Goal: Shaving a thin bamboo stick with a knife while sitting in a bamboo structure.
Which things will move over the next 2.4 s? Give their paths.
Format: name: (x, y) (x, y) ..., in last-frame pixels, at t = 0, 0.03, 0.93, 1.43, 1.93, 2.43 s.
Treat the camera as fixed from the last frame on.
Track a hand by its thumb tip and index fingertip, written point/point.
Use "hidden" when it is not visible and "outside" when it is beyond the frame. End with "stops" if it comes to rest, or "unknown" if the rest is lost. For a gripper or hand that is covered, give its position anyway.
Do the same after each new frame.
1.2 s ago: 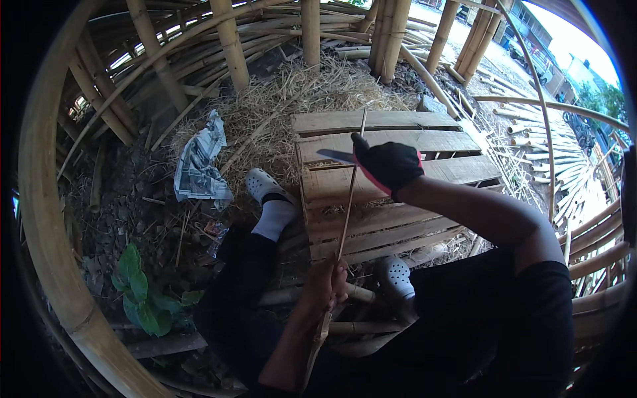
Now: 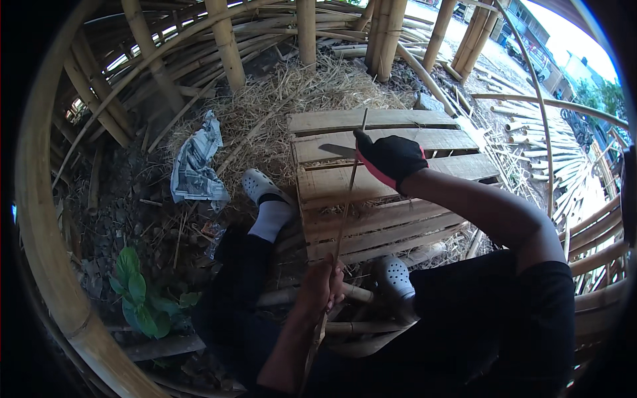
knife with steel blade: (350, 154) (353, 150) (341, 168) (339, 186) (347, 160) (330, 206)
left hand: (326, 249)/(336, 271) (325, 249)/(336, 271) (326, 247)/(337, 270) (324, 250)/(337, 272) (323, 248)/(336, 270) (303, 268)/(325, 289)
right hand: (360, 136)/(376, 161) (359, 137)/(375, 161) (351, 158)/(353, 145) (358, 166)/(355, 147) (350, 159)/(361, 155) (345, 200)/(333, 176)

